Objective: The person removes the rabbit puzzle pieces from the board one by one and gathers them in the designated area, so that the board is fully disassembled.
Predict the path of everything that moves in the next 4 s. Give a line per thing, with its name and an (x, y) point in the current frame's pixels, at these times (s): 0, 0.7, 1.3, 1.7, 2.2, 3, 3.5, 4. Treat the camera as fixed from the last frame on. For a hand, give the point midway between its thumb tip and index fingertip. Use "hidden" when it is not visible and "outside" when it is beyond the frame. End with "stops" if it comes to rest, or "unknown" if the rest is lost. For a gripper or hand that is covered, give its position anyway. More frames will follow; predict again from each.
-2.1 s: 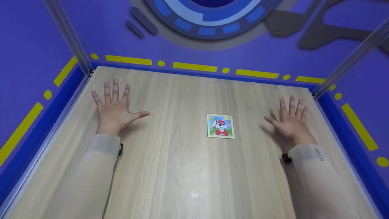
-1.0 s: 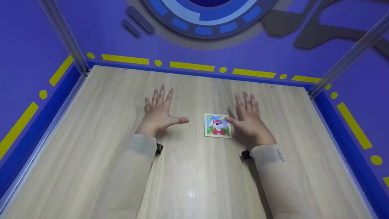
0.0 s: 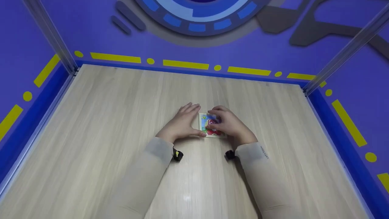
blue and green corner puzzle piece: (205, 118) (205, 118) (205, 118) (205, 118) (206, 117) (205, 118) (217, 111) (237, 108)
right hand: (209, 121) (208, 124) (209, 124) (208, 124) (208, 123) (208, 119) (221, 113) (241, 108)

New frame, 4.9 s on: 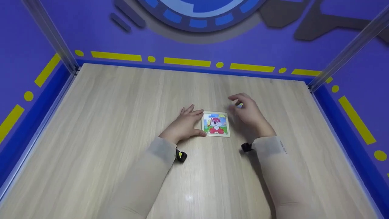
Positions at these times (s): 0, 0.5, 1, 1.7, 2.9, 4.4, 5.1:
blue and red puzzle piece: (215, 117) (215, 117) (215, 117) (215, 116) (215, 117) (247, 104) (260, 106)
right hand: (232, 104) (215, 117) (214, 121) (214, 119) (215, 117) (249, 106) (261, 108)

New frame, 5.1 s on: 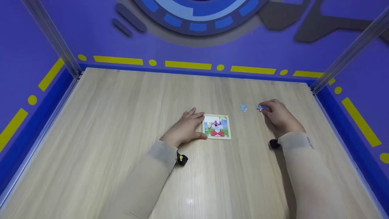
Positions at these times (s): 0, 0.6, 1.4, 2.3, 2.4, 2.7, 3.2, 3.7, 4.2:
right hand: (262, 110) (262, 107) (235, 108) (223, 123) stops

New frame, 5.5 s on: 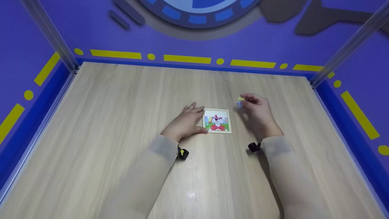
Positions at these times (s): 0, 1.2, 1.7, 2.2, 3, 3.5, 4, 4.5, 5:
yellow and blue corner puzzle piece: (240, 101) (275, 103) stops
right hand: (243, 101) (279, 102) (280, 101) (256, 102) (218, 114) (213, 122) stops

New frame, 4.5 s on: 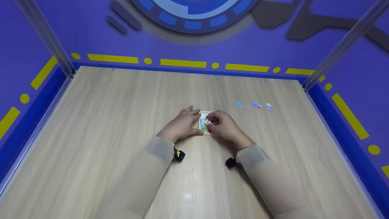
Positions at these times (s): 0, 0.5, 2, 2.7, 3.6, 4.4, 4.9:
blue puzzle piece with yellow rabbit ear: (205, 122) (205, 122) (233, 108) (240, 116) stops
right hand: (209, 124) (209, 125) (235, 112) (244, 117) (239, 112) (217, 119) (214, 123)

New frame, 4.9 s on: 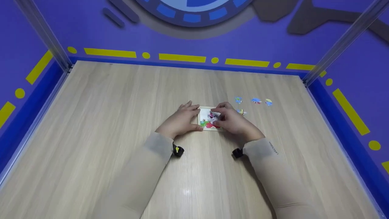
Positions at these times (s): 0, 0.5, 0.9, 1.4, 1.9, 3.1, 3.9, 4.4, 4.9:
rabbit face puzzle piece: (212, 117) (212, 117) (212, 116) (213, 116) (213, 115) (245, 107) (257, 110) (258, 111) hidden
right hand: (214, 118) (213, 120) (213, 120) (215, 119) (216, 117) (247, 109) (260, 112) (262, 113) (256, 107)

